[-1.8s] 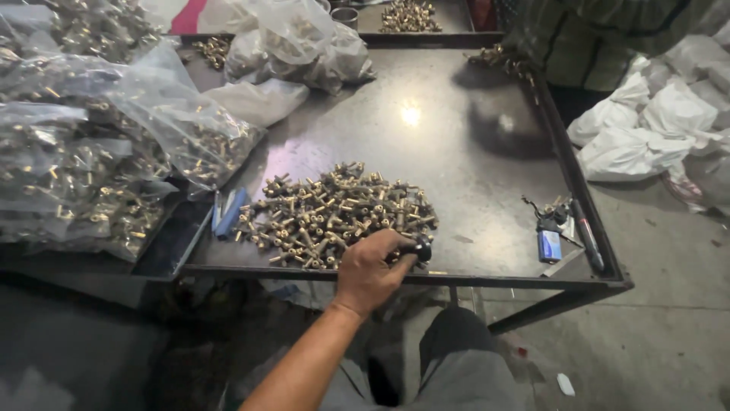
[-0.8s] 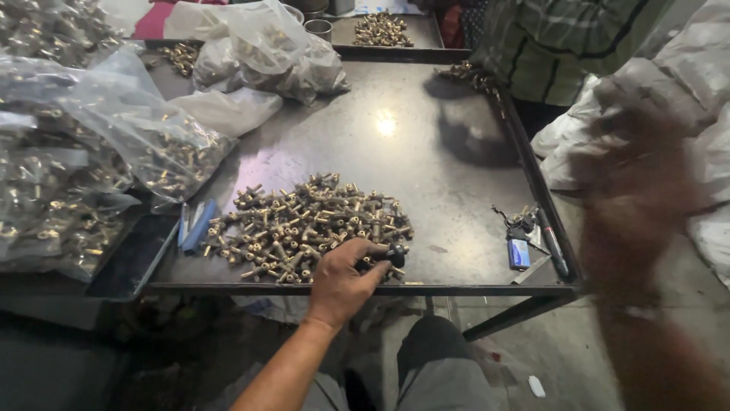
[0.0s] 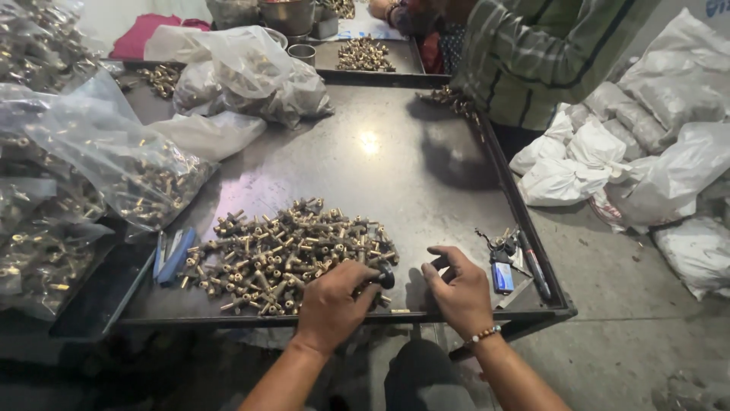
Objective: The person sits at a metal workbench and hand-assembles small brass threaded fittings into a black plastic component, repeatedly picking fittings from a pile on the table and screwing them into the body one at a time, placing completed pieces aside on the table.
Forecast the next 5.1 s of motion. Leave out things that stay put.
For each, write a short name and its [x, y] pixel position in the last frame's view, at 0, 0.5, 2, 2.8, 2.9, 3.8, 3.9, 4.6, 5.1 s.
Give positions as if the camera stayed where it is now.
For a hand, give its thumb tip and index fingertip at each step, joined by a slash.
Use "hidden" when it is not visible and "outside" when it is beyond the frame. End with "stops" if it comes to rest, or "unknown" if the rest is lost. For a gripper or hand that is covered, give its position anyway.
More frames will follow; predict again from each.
black round-headed component: [384, 279] [384, 277] [384, 278] [381, 272] [379, 272] [391, 274] [394, 275] stops
small brass cross fitting: hidden hidden hidden [402, 257] [402, 253] [406, 275] stops
left hand: [378, 285]/[374, 274] [377, 281]/[373, 272] [375, 283]/[372, 273] [372, 279]/[367, 267] [371, 278]/[366, 267] [383, 282]/[384, 266] [384, 284]/[387, 267] [391, 281]/[398, 266] [389, 283]/[390, 269]
right hand: [425, 268]/[431, 252] [423, 269]/[428, 256] [423, 271]/[427, 259] [398, 259]/[404, 252] [403, 260]/[407, 253] [412, 282]/[410, 272] [413, 283]/[411, 273] [407, 276]/[402, 273] [408, 279]/[403, 273]

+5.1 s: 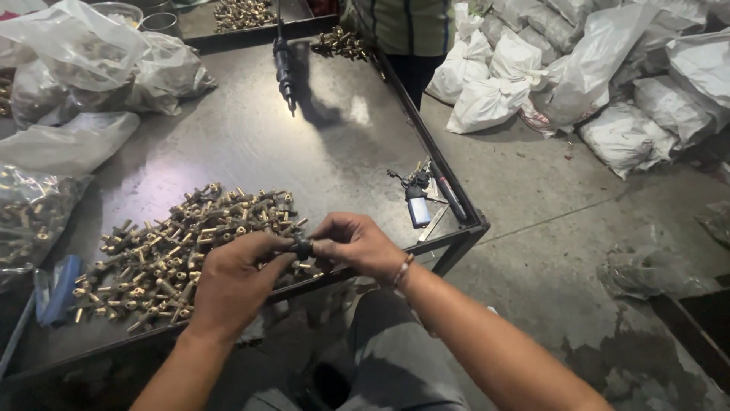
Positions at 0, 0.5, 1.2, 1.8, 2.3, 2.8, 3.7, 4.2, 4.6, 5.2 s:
left hand: [292, 259]/[292, 244] [280, 257]/[287, 255] [283, 264]/[283, 248] [285, 268]/[284, 251] [278, 256]/[284, 252] [282, 263]/[275, 243] [289, 265]/[284, 253] [288, 266]/[287, 255] [285, 261]/[289, 253] [289, 263]/[285, 246]

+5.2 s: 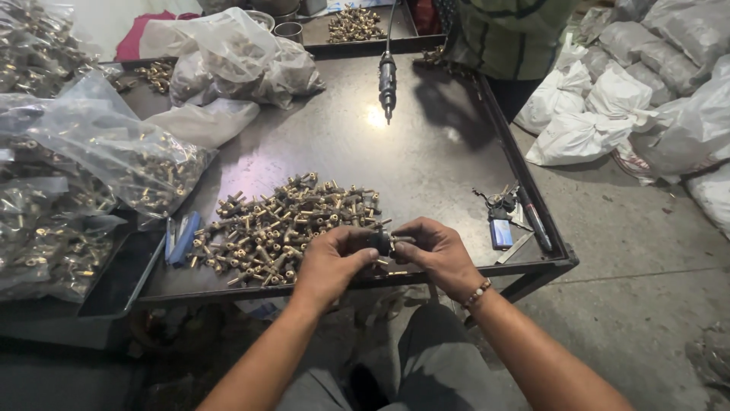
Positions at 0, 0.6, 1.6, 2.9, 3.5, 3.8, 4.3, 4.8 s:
black round-headed component: [382, 241] [383, 238] [367, 236] [374, 251] [376, 235] [377, 233] [379, 243] [323, 227]
left hand: [373, 253]/[372, 237] [374, 249]/[369, 230] [363, 247]/[357, 224] [365, 254]/[366, 239] [372, 252]/[367, 225] [371, 249]/[364, 223] [366, 254]/[363, 240] [319, 236]/[311, 224]
right hand: [398, 248]/[394, 236] [398, 240]/[393, 234] [387, 234]/[385, 229] [389, 250]/[385, 245] [395, 237]/[391, 228] [394, 237]/[390, 228] [394, 237]/[389, 234] [384, 213]/[381, 188]

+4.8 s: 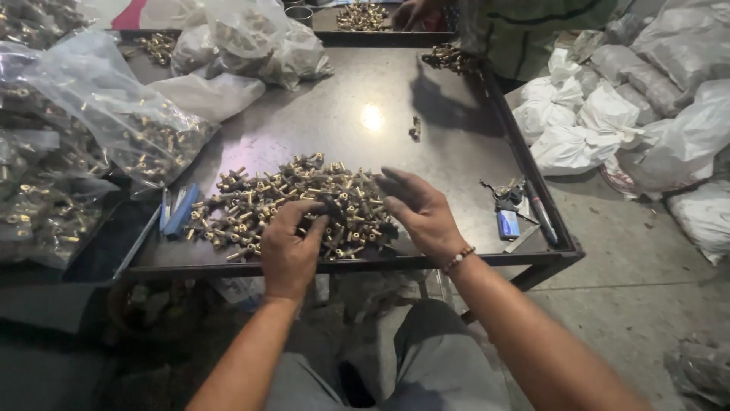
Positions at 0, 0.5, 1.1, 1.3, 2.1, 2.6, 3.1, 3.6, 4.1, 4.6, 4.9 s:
black round-headed component: [328, 208] [327, 206] [327, 212] [356, 215] [382, 222] [385, 229] [395, 224] [387, 228] [380, 222] [369, 205] [368, 202]
small brass cross fitting: [415, 129] [418, 131] [400, 185] [399, 222] [401, 226] [400, 232] [413, 229] hidden hidden hidden hidden
small brass cross fitting: hidden hidden hidden hidden hidden [437, 118] [437, 118] [437, 118] [427, 127] [390, 200] [383, 204]
left hand: [323, 217]/[316, 204] [323, 215]/[314, 205] [322, 221]/[316, 209] [348, 226]/[344, 211] [374, 230]/[374, 217] [376, 230]/[377, 222] [382, 232]/[384, 222] [373, 241]/[377, 229] [370, 237]/[372, 222] [364, 217]/[360, 206] [359, 211]/[355, 198]
right hand: [389, 198]/[386, 173] [411, 134]/[429, 130] [411, 191]/[409, 184] [412, 227]/[407, 217] [414, 231]/[407, 221] [406, 240]/[401, 229] [416, 218]/[407, 217] [392, 152]/[392, 123] [430, 133]/[436, 126] [404, 198]/[397, 193] [393, 206]/[387, 201]

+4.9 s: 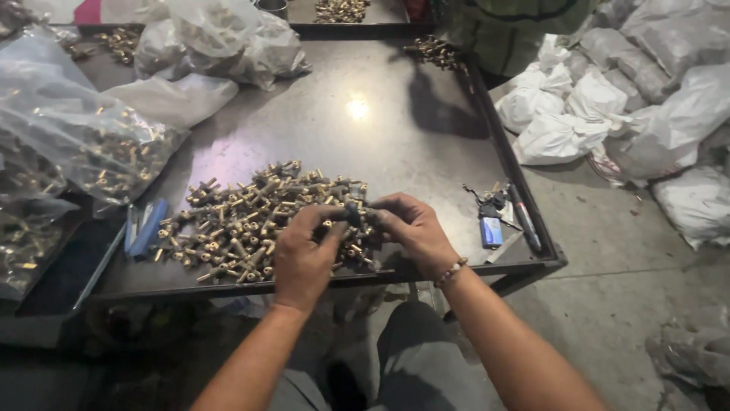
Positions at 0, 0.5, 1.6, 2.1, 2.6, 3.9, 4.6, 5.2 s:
black round-headed component: [352, 213] [335, 223] [363, 227] [356, 210] [369, 214] [349, 218] [375, 226] [373, 225]
small brass cross fitting: hidden [413, 166] [400, 197] [386, 210] [383, 218] [395, 204] hidden hidden
small brass cross fitting: hidden hidden hidden hidden hidden hidden [403, 113] [396, 134]
left hand: [343, 223]/[338, 210] [326, 224]/[327, 218] [350, 235]/[350, 223] [348, 220]/[345, 205] [362, 222]/[361, 209] [346, 231]/[344, 220] [364, 241]/[366, 229] [361, 240]/[364, 228]
right hand: [381, 214]/[374, 208] [358, 221]/[353, 212] [399, 207]/[400, 188] [394, 209]/[390, 199] [393, 214]/[384, 218] [399, 197]/[388, 208] [410, 144]/[418, 120] [398, 142]/[399, 134]

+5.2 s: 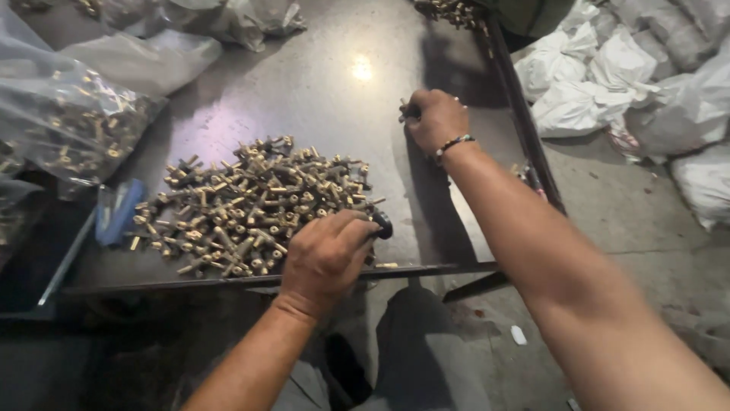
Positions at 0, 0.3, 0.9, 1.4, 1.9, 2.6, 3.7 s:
black round-headed component: [381, 224] [381, 227] [389, 223] [392, 224] [384, 226] [379, 242] [364, 224]
small brass cross fitting: [408, 111] [423, 149] [402, 230] [403, 231] [401, 231] hidden hidden
small brass cross fitting: hidden hidden hidden hidden [403, 107] [403, 107] [395, 204]
left hand: [367, 241]/[372, 227] [369, 243]/[372, 231] [378, 226]/[378, 212] [381, 231]/[383, 214] [372, 228]/[373, 218] [368, 260]/[372, 246] [355, 233]/[348, 220]
right hand: [409, 120]/[411, 111] [415, 154]/[432, 142] [403, 221]/[394, 230] [406, 222]/[397, 226] [402, 224]/[400, 226] [370, 164]/[372, 137] [410, 204]/[404, 203]

